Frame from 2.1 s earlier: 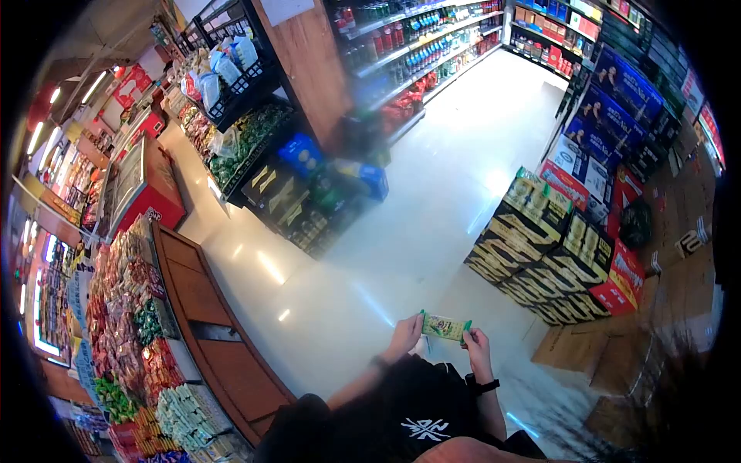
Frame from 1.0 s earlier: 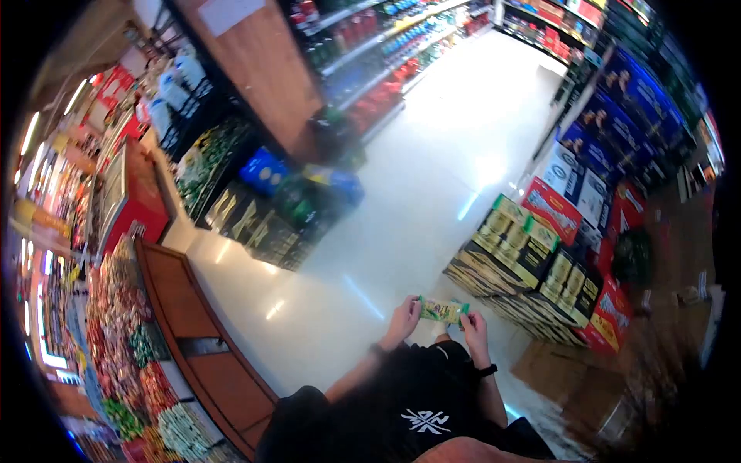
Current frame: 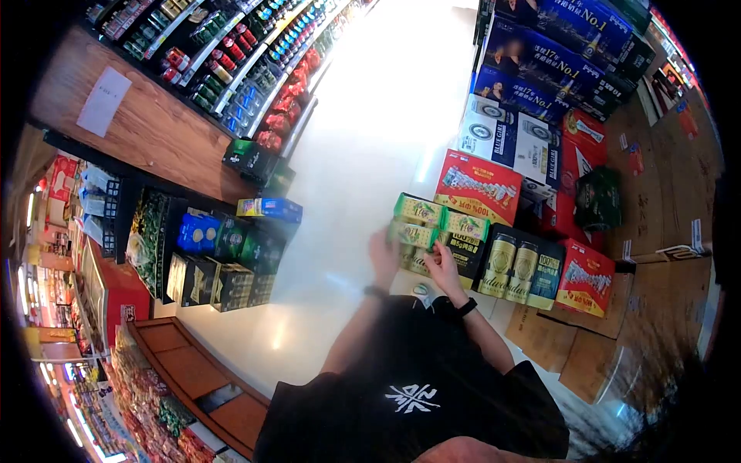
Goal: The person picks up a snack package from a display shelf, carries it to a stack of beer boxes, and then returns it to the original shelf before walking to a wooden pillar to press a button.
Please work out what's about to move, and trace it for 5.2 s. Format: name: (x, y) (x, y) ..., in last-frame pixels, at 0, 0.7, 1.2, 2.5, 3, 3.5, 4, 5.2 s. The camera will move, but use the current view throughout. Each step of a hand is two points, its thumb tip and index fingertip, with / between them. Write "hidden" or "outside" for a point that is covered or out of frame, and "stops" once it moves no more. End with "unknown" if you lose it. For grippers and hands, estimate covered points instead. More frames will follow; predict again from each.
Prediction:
left hand: (397, 238)/(389, 227) (412, 240)/(389, 224) (396, 263)/(367, 249) (279, 435)/(278, 431) (270, 457)/(269, 453) outside outside outside
right hand: (426, 256)/(435, 241) (461, 238)/(466, 221) (451, 245)/(456, 231) (278, 439)/(275, 441) (268, 461)/(267, 460) outside outside outside

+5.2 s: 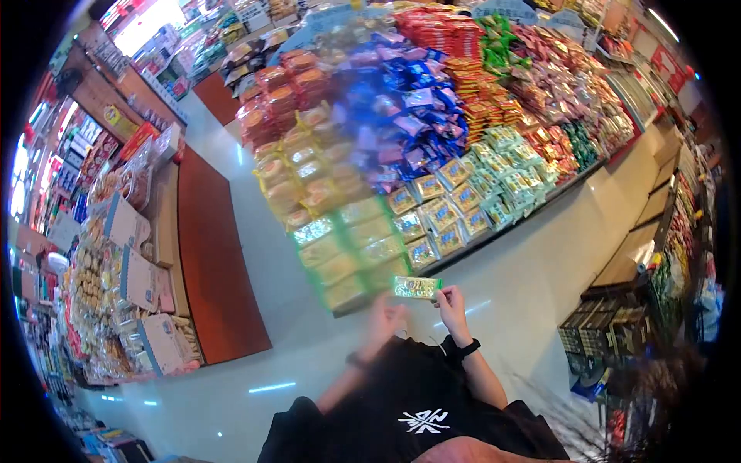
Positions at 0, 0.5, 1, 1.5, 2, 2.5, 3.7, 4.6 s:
green and yellow snack package: (416, 287) (502, 352) (540, 439) outside outside outside outside outside
left hand: (403, 308)/(389, 293) (486, 349)/(486, 338) (544, 431)/(542, 426) outside outside outside outside outside
right hand: (438, 292)/(440, 293) (514, 365)/(510, 366) (534, 452)/(532, 449) outside outside outside outside outside

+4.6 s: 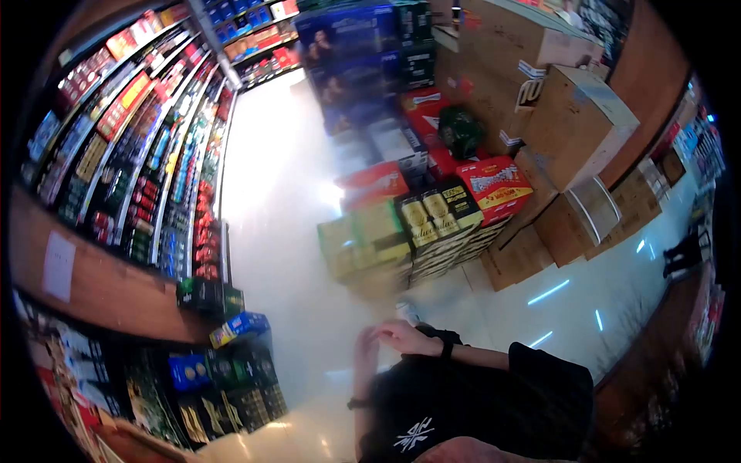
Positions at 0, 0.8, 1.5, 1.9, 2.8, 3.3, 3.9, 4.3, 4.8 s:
left hand: (375, 341)/(370, 328) (355, 461)/(351, 454) outside outside outside outside outside outside outside
right hand: (379, 337)/(374, 333) outside outside outside outside outside outside outside outside

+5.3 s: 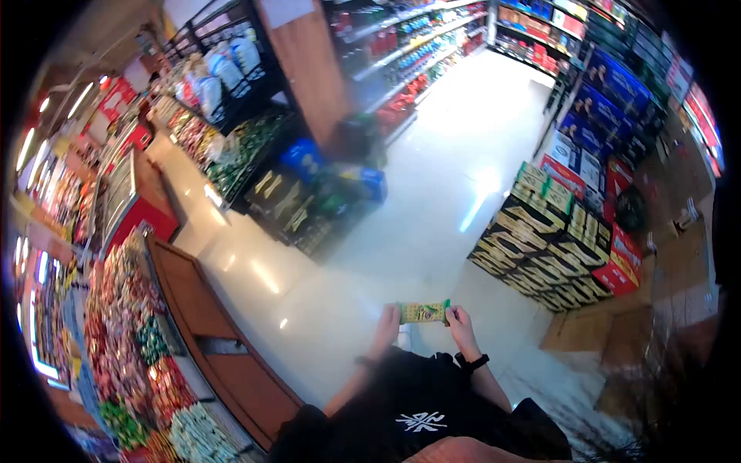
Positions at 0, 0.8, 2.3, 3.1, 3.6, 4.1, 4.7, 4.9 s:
green and yellow snack package: (424, 313) (505, 242) (544, 164) (538, 158) hidden hidden hidden hidden
left hand: (397, 309)/(398, 311) (489, 245)/(485, 240) (533, 176)/(532, 163) (470, 240)/(463, 239) (410, 313)/(406, 309) (362, 400)/(358, 396) (317, 435)/(315, 433) (295, 445)/(294, 444)
right hand: (449, 312)/(447, 316) (516, 252)/(518, 252) (544, 182)/(550, 175) (493, 241)/(490, 242) (418, 311)/(406, 316) (372, 391)/(363, 393) (312, 421)/(314, 421) (290, 430)/(293, 431)

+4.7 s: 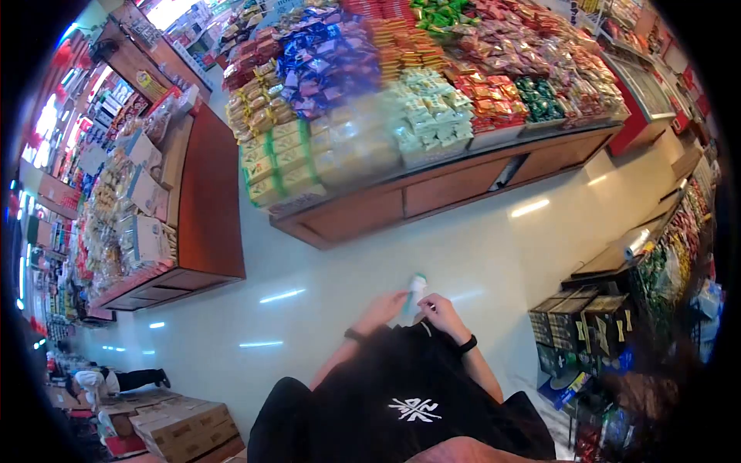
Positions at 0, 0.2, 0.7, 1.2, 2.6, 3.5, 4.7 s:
green and yellow snack package: (299, 177) (299, 177) (299, 177) (299, 177) (328, 197) (379, 393) outside
left hand: (404, 301)/(406, 294) (401, 265)/(402, 259) (360, 228)/(359, 221) (294, 183)/(283, 177) (308, 197)/(312, 196) (384, 382)/(384, 378) outside
right hand: (423, 306)/(421, 304) (421, 271)/(418, 270) (392, 229)/(390, 228) (316, 173)/(320, 165) (334, 202)/(335, 203) (364, 411)/(375, 415) outside

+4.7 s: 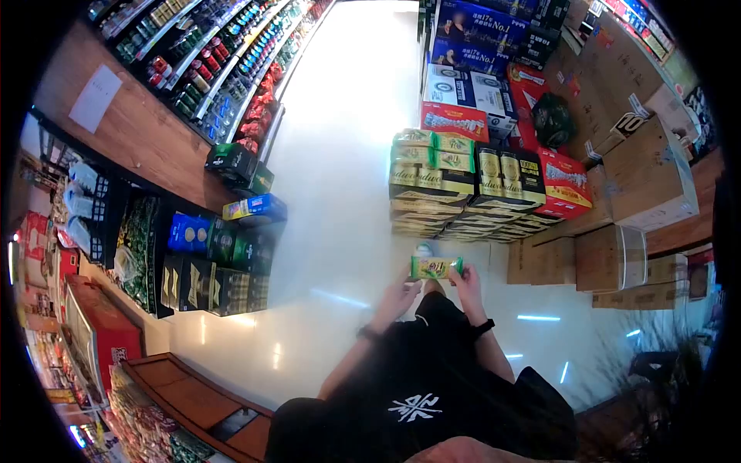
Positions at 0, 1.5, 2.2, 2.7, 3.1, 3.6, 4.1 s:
green and yellow snack package: (437, 267) (455, 143) (453, 142) (453, 142) (453, 142) hidden hidden
left hand: (420, 284)/(410, 263) (461, 162)/(455, 161) (455, 168)/(450, 164) (425, 199)/(420, 195) (389, 267)/(382, 261) (378, 357)/(369, 351) (371, 418)/(362, 416)
right hand: (453, 269)/(456, 268) (468, 148)/(478, 146) (467, 164)/(477, 144) (456, 183)/(447, 169) (625, 130)/(585, 140) outside outside

